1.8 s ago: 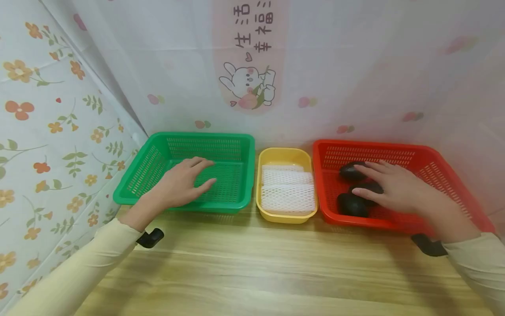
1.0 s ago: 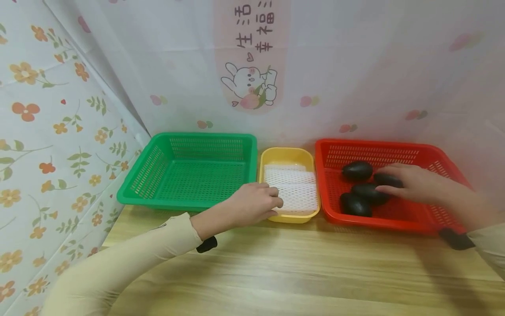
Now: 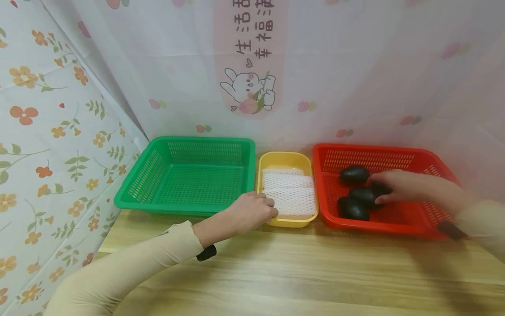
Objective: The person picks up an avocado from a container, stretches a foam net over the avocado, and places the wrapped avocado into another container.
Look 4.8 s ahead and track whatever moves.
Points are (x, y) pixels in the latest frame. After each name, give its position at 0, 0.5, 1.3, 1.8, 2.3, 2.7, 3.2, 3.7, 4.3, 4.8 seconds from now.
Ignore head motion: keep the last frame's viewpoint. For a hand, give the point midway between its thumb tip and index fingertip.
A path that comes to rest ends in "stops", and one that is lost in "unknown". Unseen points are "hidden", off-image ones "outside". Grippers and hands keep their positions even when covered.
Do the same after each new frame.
dark avocado: (365, 197) (364, 197) (365, 197) (367, 192) (368, 181) (364, 178) (360, 174) (355, 173) (349, 174) (343, 177)
right hand: (376, 195) (369, 199) (370, 200) (372, 196) (372, 184) (366, 182) (365, 177) (359, 177) (352, 178) (345, 182)

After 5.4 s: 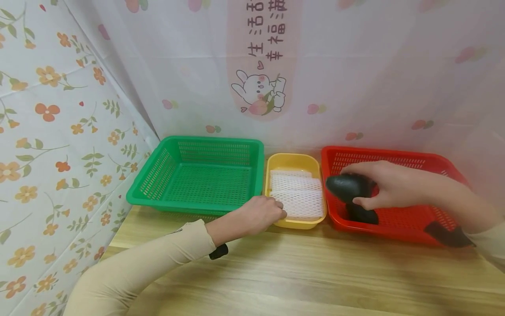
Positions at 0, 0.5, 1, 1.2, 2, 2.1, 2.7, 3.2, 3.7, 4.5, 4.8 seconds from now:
dark avocado: (350, 188) (342, 199) (335, 211) (332, 215) (320, 230) (319, 233) (313, 251) (312, 254) stops
left hand: (277, 218) (276, 218) (276, 218) (277, 218) (278, 219) (278, 219) (277, 219) (277, 219) (277, 219) (296, 204) (294, 203)
right hand: (352, 196) (345, 205) (337, 218) (335, 220) (323, 235) (321, 238) (316, 253) (314, 257) (316, 260) stops

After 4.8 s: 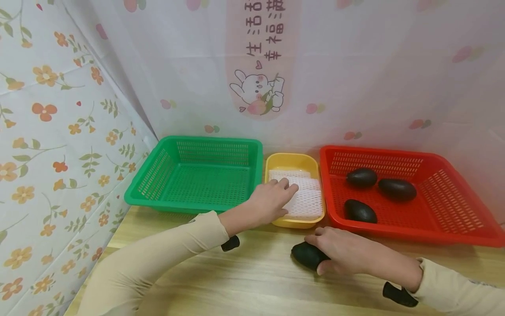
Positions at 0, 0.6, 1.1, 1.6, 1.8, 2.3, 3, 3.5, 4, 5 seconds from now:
white foam net sleeve: (297, 202) (297, 202) (299, 191) (299, 205) (294, 211) (285, 236) (252, 248) (250, 250) (249, 245) (247, 241)
left hand: (293, 203) (290, 198) (289, 191) (281, 202) (277, 208) (268, 226) (243, 240) (248, 240) (274, 246) (275, 253)

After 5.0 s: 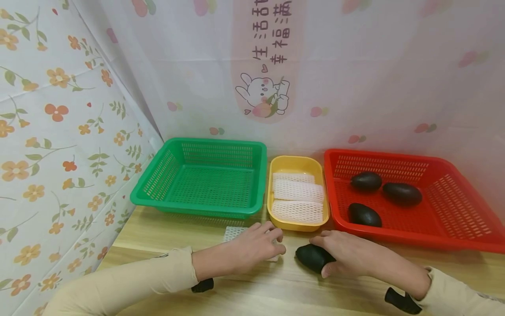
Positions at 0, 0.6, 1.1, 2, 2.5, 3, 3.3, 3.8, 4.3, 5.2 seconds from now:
dark avocado: (316, 258) (316, 258) (317, 257) (316, 257) (308, 253) (303, 250) (301, 249) (298, 247) stops
white foam net sleeve: (251, 243) (247, 242) (253, 243) (259, 244) (265, 245) (268, 245) stops
left hand: (279, 256) (272, 245) (278, 248) (279, 248) (284, 248) (287, 252) (290, 255) (291, 257) (291, 257) (296, 256)
right hand: (319, 262) (319, 262) (320, 261) (318, 261) (311, 257) (305, 253) (302, 252) (298, 250) stops

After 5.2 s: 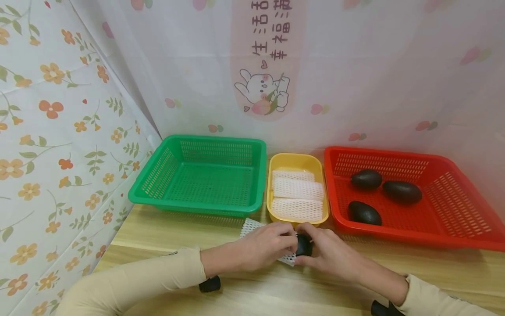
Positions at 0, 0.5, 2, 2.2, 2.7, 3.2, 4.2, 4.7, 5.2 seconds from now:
dark avocado: (295, 245) (294, 247) (289, 249) (289, 249) (286, 250) (284, 250) (278, 248) stops
white foam net sleeve: (269, 243) (269, 243) (277, 250) (277, 250) (275, 250) (274, 250) stops
left hand: (295, 255) (295, 255) (290, 242) (290, 245) stops

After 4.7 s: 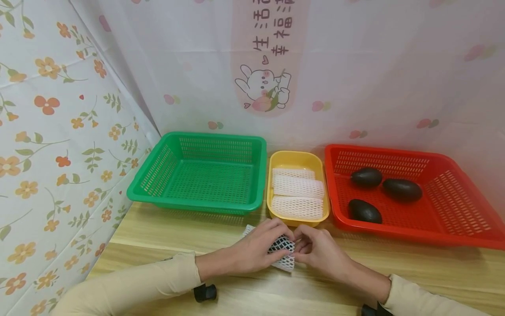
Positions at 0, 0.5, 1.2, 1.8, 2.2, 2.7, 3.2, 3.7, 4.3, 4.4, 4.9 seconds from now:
dark avocado: (278, 247) (277, 245) (276, 245) (276, 246) (276, 246) (275, 246) (275, 245) (274, 243) (269, 224) (267, 219) (261, 212)
white foam net sleeve: (273, 248) (271, 246) (273, 246) (274, 247) (274, 247) (274, 247) (274, 245) (273, 243) (268, 225) (266, 220) (260, 213)
left hand: (295, 248) (292, 247) (291, 246) (285, 248) (285, 247) (286, 248) (285, 246) (284, 243) (277, 225) (275, 220) (269, 213)
right hand: (293, 251) (295, 249) (295, 249) (296, 248) (302, 243) (312, 234) (335, 217) (341, 221) (343, 226) stops

